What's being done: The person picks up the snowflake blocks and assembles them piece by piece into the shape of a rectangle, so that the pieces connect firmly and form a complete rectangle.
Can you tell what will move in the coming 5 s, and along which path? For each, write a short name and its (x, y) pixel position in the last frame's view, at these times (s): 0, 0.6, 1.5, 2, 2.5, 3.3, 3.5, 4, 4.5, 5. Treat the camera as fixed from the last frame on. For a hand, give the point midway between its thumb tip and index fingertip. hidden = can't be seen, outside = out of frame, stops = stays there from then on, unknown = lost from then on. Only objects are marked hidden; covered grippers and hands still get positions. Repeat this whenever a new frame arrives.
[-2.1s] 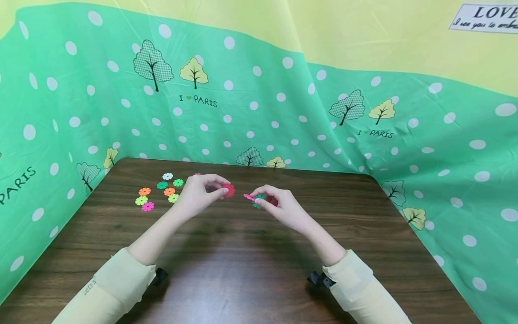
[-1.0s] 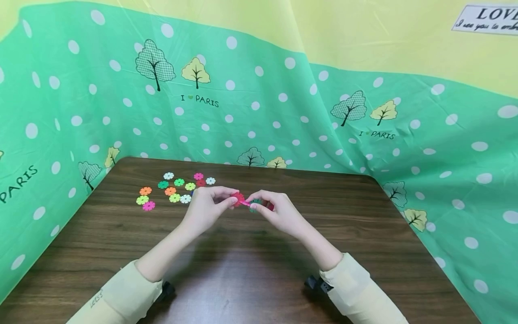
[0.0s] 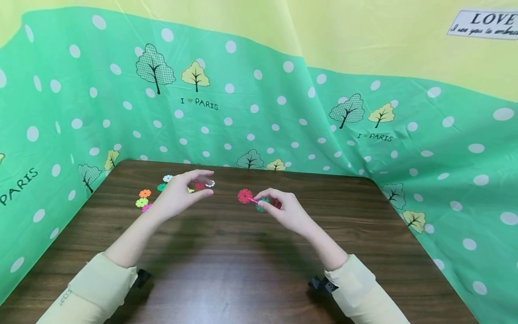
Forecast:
white snowflake block: (185, 201) (185, 201) (186, 200) (185, 204) (185, 204) (197, 188) (203, 184) (220, 185) (230, 190) (234, 192)
left hand: (220, 184) (201, 188) (193, 203) (193, 206) (194, 203) (205, 186) (211, 183) (226, 185) (236, 191) (240, 193)

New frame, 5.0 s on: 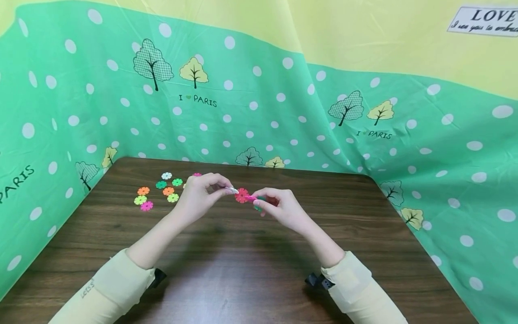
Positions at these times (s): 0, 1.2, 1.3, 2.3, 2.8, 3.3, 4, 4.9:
snowflake block chain: (261, 202) (262, 202) (263, 202) (271, 202) (267, 204) (266, 207) (262, 208) (258, 208)
red snowflake block: (242, 195) (246, 194) (248, 192) (263, 182) (268, 183) (267, 188) stops
white snowflake block: (233, 190) (236, 189) (239, 187) (259, 173) (268, 173) (266, 178) stops
yellow snowflake block: (172, 198) (172, 198) (172, 198) (172, 198) (173, 197) (175, 197) (174, 198) (190, 178)
left hand: (239, 191) (238, 187) (231, 183) (185, 189) (180, 199) (182, 199) (181, 199) (197, 176)
right hand: (260, 203) (263, 202) (266, 201) (275, 192) (276, 194) (275, 196) (277, 185) (272, 185)

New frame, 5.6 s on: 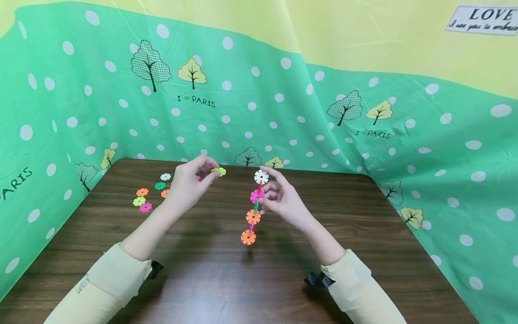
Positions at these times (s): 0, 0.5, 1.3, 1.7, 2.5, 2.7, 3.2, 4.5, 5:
snowflake block chain: (255, 210) (251, 212) (250, 221) (252, 224) (253, 226) (258, 225) (267, 220) stops
red snowflake block: (260, 187) (254, 188) (251, 197) (253, 201) (256, 203) (260, 202) (269, 197) stops
white snowflake block: (261, 177) (255, 177) (250, 186) (252, 189) (254, 192) (258, 191) (268, 187) stops
yellow snowflake block: (219, 171) (234, 175) (242, 186) (243, 189) (243, 192) (246, 190) (258, 185) stops
left hand: (225, 172) (239, 176) (247, 186) (249, 191) (251, 194) (243, 192) (205, 190) (155, 208) (157, 208)
right hand: (267, 185) (261, 186) (257, 187) (258, 188) (261, 190) (265, 188) (274, 184) stops

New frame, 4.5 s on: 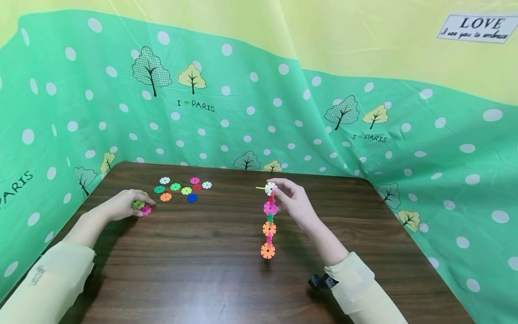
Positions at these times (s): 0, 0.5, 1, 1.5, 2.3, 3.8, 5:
snowflake block chain: (270, 221) (267, 222) (276, 220) (276, 217) (272, 214) (256, 213) (255, 216)
white snowflake block: (270, 189) (269, 190) (273, 189) (275, 187) (274, 184) (260, 185) (257, 189)
yellow snowflake block: (261, 188) (259, 189) (262, 191) (265, 189) (263, 185) (248, 185) (246, 190)
pink snowflake block: (146, 211) (149, 209) (151, 209) (159, 201) (184, 181) (235, 184) (237, 190)
left hand: (155, 211) (157, 211) (158, 210) (166, 200) (193, 181) (241, 183) (243, 190)
right hand: (277, 187) (275, 188) (278, 187) (279, 185) (276, 185) (256, 186) (253, 189)

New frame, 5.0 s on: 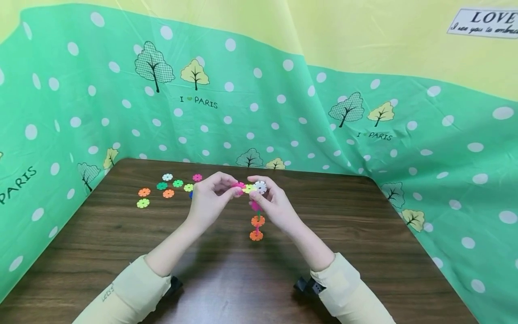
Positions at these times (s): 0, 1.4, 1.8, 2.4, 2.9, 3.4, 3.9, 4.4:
snowflake block chain: (258, 214) (264, 218) (263, 221) (263, 221) (264, 222) stops
white snowflake block: (260, 187) (270, 190) stops
yellow snowflake block: (249, 188) (259, 190) (257, 192) (256, 193) (258, 194) (260, 192) stops
pink snowflake block: (240, 188) (251, 188) (249, 190) (248, 191) (250, 192) stops
blue snowflake block: (192, 194) (192, 194) (192, 194) (194, 196) (196, 194) (203, 188) (215, 181) (227, 183)
left hand: (246, 188) (205, 191) (201, 196) (201, 197) (202, 195) (210, 188) (222, 183) (234, 184)
right hand: (256, 187) (268, 188) (265, 191) (263, 193) (265, 191) (266, 189) (263, 189) (261, 190)

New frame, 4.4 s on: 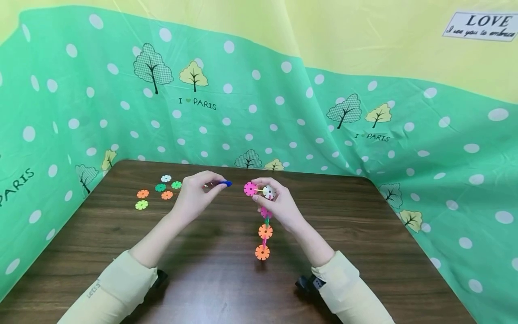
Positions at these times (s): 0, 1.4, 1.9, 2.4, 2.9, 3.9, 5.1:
blue snowflake block: (226, 184) (237, 194) (237, 191) (244, 189) stops
yellow snowflake block: (187, 190) (187, 190) (187, 190) (187, 190) (187, 190) (187, 192) (199, 184)
left hand: (233, 185) (244, 196) (239, 189) (217, 181) (200, 183) (194, 192) (210, 185)

